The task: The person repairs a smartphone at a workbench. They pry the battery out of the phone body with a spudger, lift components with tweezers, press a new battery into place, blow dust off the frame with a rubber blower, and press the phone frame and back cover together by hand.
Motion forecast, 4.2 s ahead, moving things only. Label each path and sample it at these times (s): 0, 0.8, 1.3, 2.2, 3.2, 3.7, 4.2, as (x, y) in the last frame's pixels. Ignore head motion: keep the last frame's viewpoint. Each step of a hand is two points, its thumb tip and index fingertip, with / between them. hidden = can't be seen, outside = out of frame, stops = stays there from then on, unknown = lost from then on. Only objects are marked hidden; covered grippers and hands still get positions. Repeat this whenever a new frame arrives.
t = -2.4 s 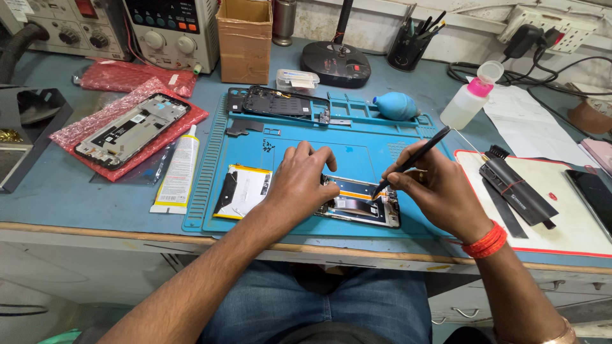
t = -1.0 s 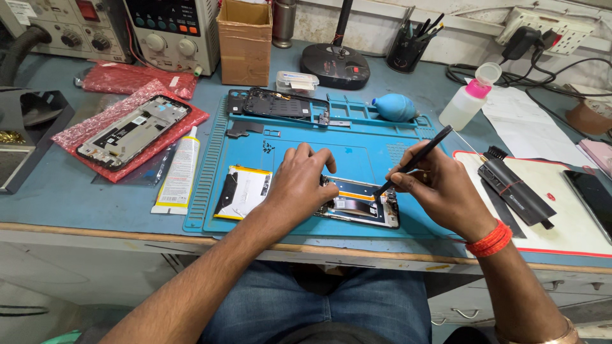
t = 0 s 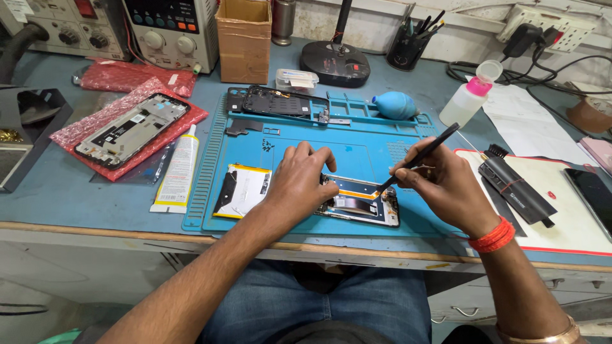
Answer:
black spudger: (418, 158) (407, 163) (379, 162) (372, 162) (410, 162) (425, 158) (417, 157)
left hand: (333, 190)/(328, 169) (333, 190)/(328, 169) (331, 188)/(328, 168) (324, 179)/(327, 164) (338, 191)/(327, 165) (337, 192)/(327, 169) (328, 187)/(327, 166)
right hand: (402, 171)/(408, 160) (389, 179)/(396, 164) (362, 176)/(369, 162) (352, 175)/(361, 161) (393, 178)/(399, 166) (407, 173)/(414, 164) (398, 174)/(407, 160)

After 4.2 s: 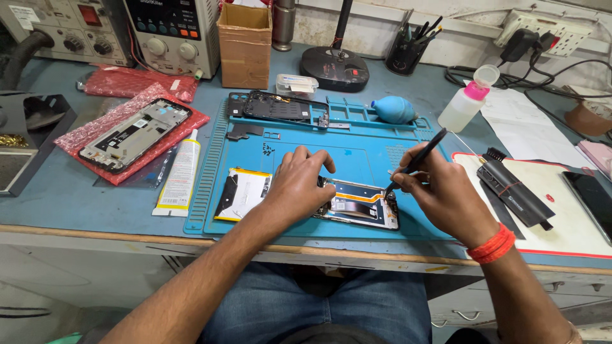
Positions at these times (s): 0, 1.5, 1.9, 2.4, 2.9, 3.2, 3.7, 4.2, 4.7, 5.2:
black spudger: (417, 161) (402, 160) (402, 162) (394, 177) (382, 189) (375, 193) (396, 183) (397, 186) (402, 191) (402, 191)
opened phone body with orange flex cable: (352, 204) (350, 202) (348, 202) (348, 199) (337, 189) (331, 189) stops
small black speaker cover with film flap: (245, 131) (245, 131) (245, 131) (245, 131) (245, 131) (246, 132) (248, 133) (290, 112) (357, 160) (369, 178)
left hand: (329, 190)/(327, 170) (322, 189)/(327, 167) (323, 191)/(326, 162) (307, 220)/(327, 161) (292, 156)/(305, 114) (250, 127)/(255, 106) (238, 146)/(239, 129) (271, 121)/(273, 102) (333, 157)/(337, 145) (359, 185)/(370, 167)
right hand: (398, 177)/(407, 163) (401, 177)/(399, 177) (402, 175)/(398, 172) (397, 189)/(393, 185) (387, 201)/(379, 204) (376, 207)/(368, 208) (398, 184)/(397, 175) (398, 188)/(399, 176) (394, 168)/(379, 158) (390, 175)/(374, 173)

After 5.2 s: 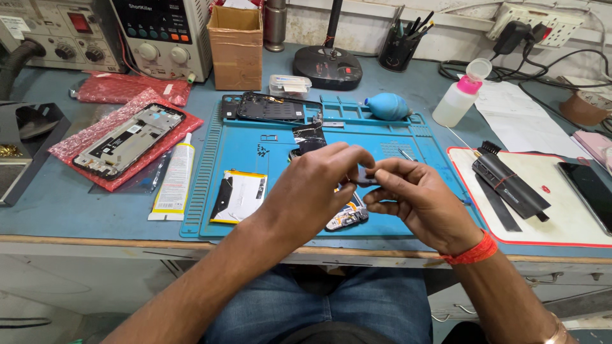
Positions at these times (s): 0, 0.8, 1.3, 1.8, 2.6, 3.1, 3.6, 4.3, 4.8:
opened phone body with orange flex cable: (340, 207) (328, 186) stops
small black speaker cover with film flap: (364, 176) (349, 199) (346, 200) (343, 203) stops
left hand: (355, 183)/(365, 165) (317, 233)/(335, 150) (320, 231)/(336, 151) (334, 228)/(337, 152) (334, 229)/(337, 158) stops
right hand: (386, 171)/(370, 171) (345, 211)/(346, 192) (341, 212)/(346, 194) (342, 213)/(344, 197) (339, 213)/(340, 199) (337, 213)/(338, 201) (336, 218)/(343, 175) (370, 200)/(364, 187) (375, 230)/(340, 216)

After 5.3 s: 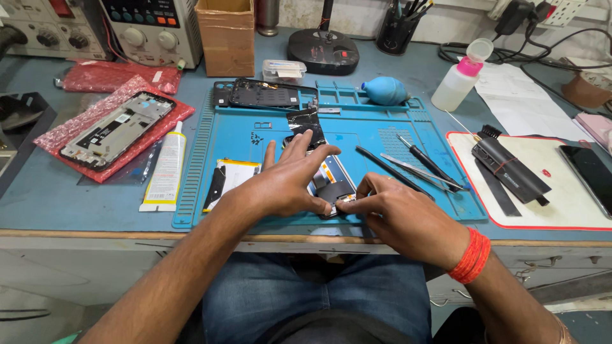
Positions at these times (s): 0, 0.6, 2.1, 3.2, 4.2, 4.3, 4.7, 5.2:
black precision screwdriver: (427, 161) (422, 158) (398, 156) (398, 156) (400, 149) (400, 149) (398, 148) (386, 161)
left hand: (327, 220)/(336, 150) (249, 121)/(247, 112) (257, 145)/(250, 145) (261, 149)/(258, 147) (337, 189)/(347, 155) (338, 187)/(347, 155) (334, 187)/(344, 157) (333, 196)/(348, 165)
right hand: (366, 219)/(338, 209) (427, 168)/(434, 160) (397, 164)/(402, 155) (396, 164)/(400, 155) (406, 149)/(419, 124) (403, 150)/(417, 120) (400, 155)/(412, 111) (386, 170)/(391, 125)

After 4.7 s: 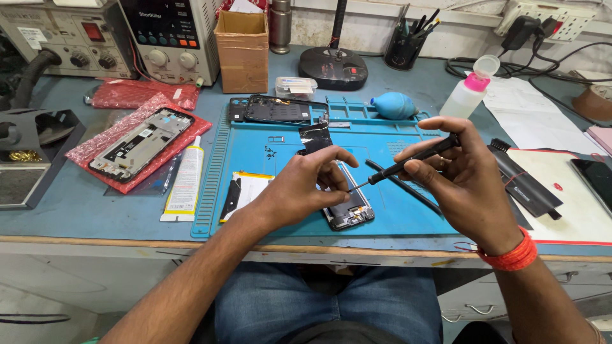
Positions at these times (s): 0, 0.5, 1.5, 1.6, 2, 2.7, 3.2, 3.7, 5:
black precision screwdriver: (407, 161) (395, 174) (379, 184) (375, 178) (370, 172) (361, 175) (362, 174) (360, 173) (433, 145)
left hand: (344, 198)/(354, 170) (343, 208)/(357, 177) (337, 210)/(360, 185) (338, 215)/(358, 191) (340, 228)/(350, 214) (338, 230)/(346, 216) (338, 230)/(346, 218) (338, 229)/(346, 216) (321, 222)/(348, 220)
right hand: (409, 167)/(421, 126) (395, 182)/(400, 139) (380, 193)/(372, 151) (376, 185)/(370, 146) (364, 174)/(367, 147) (355, 178)/(357, 152) (350, 179)/(351, 151) (351, 176)/(359, 153) (428, 142)/(447, 117)

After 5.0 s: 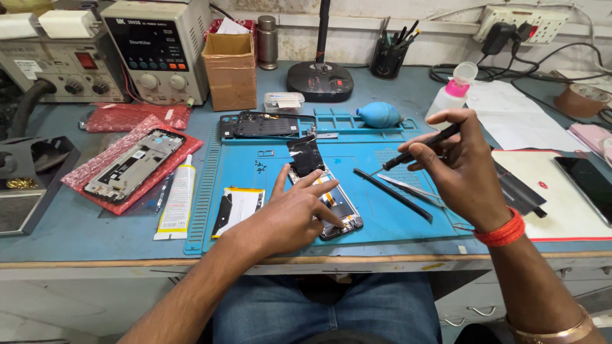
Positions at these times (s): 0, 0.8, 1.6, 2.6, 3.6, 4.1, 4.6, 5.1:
black precision screwdriver: (418, 150) (420, 147) (395, 174) (401, 174) stops
left hand: (316, 231)/(342, 228) (323, 223)/(348, 227) (284, 183)/(293, 169) (295, 194)/(311, 183) (297, 184)/(303, 180) (295, 189)/(306, 184) stops
right hand: (414, 148)/(430, 122) (415, 146)/(433, 122) (383, 179)/(394, 156) (326, 237)/(323, 200) (306, 210)/(311, 184) (306, 214)/(310, 180) (315, 210)/(318, 180) (308, 210)/(313, 178)

